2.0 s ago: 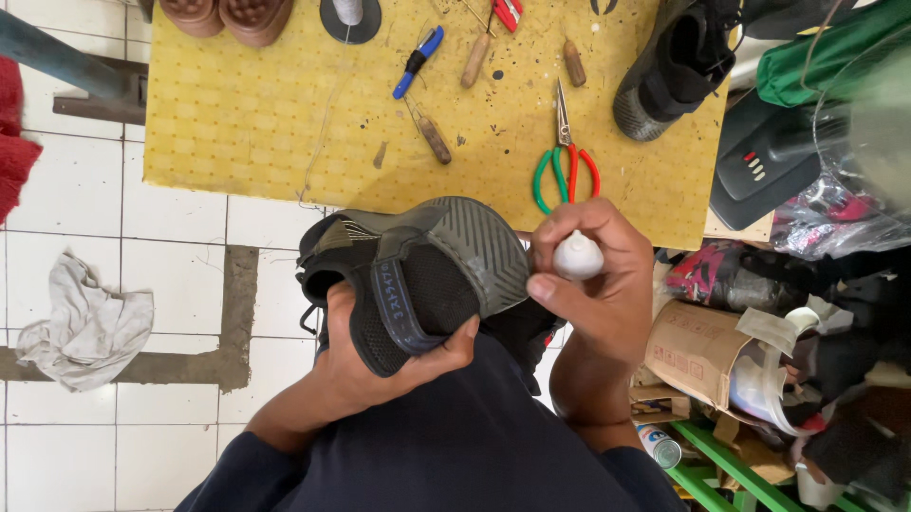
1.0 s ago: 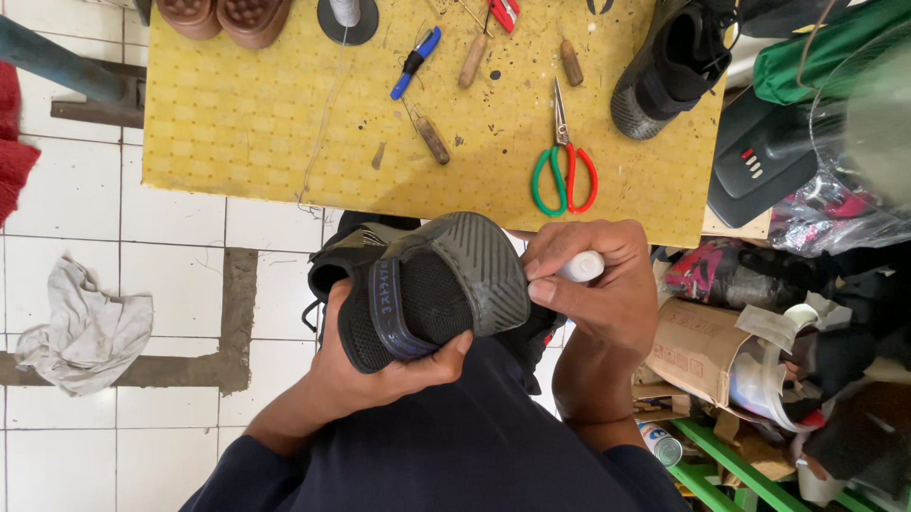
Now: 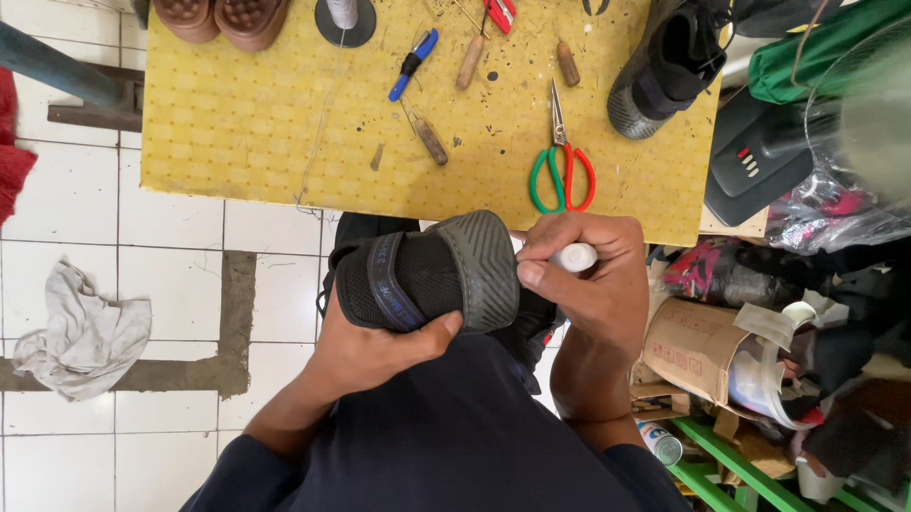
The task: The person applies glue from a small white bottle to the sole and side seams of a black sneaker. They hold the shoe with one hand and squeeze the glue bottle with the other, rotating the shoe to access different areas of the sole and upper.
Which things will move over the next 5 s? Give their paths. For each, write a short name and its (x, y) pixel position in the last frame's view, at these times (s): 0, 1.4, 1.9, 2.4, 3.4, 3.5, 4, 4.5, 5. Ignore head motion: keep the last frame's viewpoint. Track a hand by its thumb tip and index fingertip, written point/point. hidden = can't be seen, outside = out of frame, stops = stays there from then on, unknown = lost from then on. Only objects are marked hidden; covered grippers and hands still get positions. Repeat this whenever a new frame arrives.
black sneaker with grey sole: (424, 276) (400, 241) (387, 213) (392, 211) (467, 228) (470, 220) (460, 222) (481, 235) (485, 243)
small white glue bottle: (574, 257) (580, 267) (603, 302) (611, 310) (570, 223) (581, 223) (567, 243) (600, 253) (604, 260)
left hand: (462, 316)/(437, 314) (449, 355)/(434, 328) (344, 360)/(364, 390) (363, 337)/(361, 367) (462, 355)/(436, 348) (451, 352)/(441, 337) (473, 295)/(417, 132) (488, 270)/(449, 145) (488, 278)/(450, 166)
right hand: (519, 284)/(534, 270) (568, 295)/(532, 265) (555, 338)/(542, 310) (554, 329)/(548, 310) (526, 265)/(534, 224) (528, 260)/(540, 220) (517, 270)/(535, 178) (553, 251)/(554, 213) (554, 256)/(555, 222)

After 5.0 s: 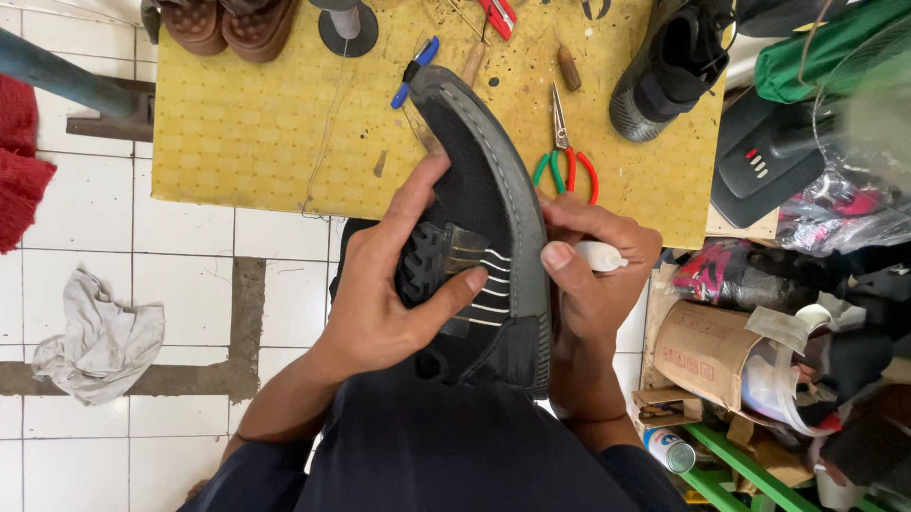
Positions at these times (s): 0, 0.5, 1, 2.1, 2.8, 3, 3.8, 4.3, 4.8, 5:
black sneaker with grey sole: (480, 242) (489, 242) (523, 259) (490, 271) (476, 308) (470, 312) (465, 312) (466, 313) (469, 315) (471, 319)
small white glue bottle: (599, 257) (612, 267) (651, 269) (609, 289) (582, 262) (597, 265) (588, 259) (598, 272) (594, 258) (588, 255)
left hand: (483, 277)/(444, 166) (488, 285)/(466, 189) (481, 310)/(530, 260) (506, 345)/(424, 184) (520, 283)/(479, 229) (512, 277)/(479, 228) (508, 277)/(473, 228) (511, 281)/(475, 231) (517, 286)/(481, 237) (513, 293)/(480, 241)
right hand: (549, 255)/(551, 221) (564, 265)/(561, 235) (603, 268)/(590, 236) (526, 300)/(551, 247) (584, 281)/(596, 253) (607, 276)/(601, 255) (572, 267)/(572, 250) (556, 278)/(572, 258) (590, 275)/(574, 252) (601, 279)/(566, 253)

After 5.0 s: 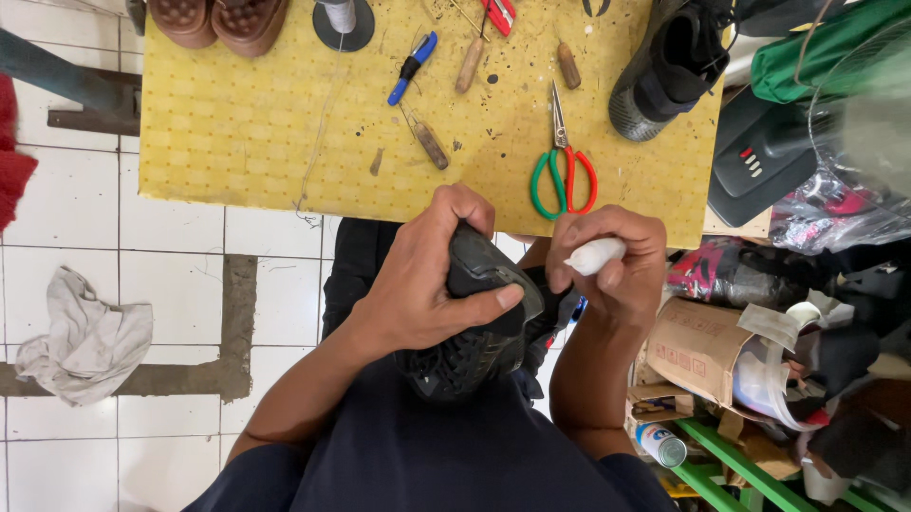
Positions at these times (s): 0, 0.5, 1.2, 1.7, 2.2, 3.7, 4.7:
small white glue bottle: (594, 256) (580, 281) (574, 294) (568, 306) (566, 302) stops
left hand: (518, 295)/(483, 241) (513, 313)/(480, 247) (511, 318)/(473, 252) (506, 324)/(492, 279) (506, 316)/(498, 281) (507, 314)/(503, 282) (510, 307)/(499, 279)
right hand: (608, 282)/(571, 253) (599, 307)/(575, 274) (592, 317)/(570, 286) (580, 333)/(567, 297) (578, 327)/(566, 293) stops

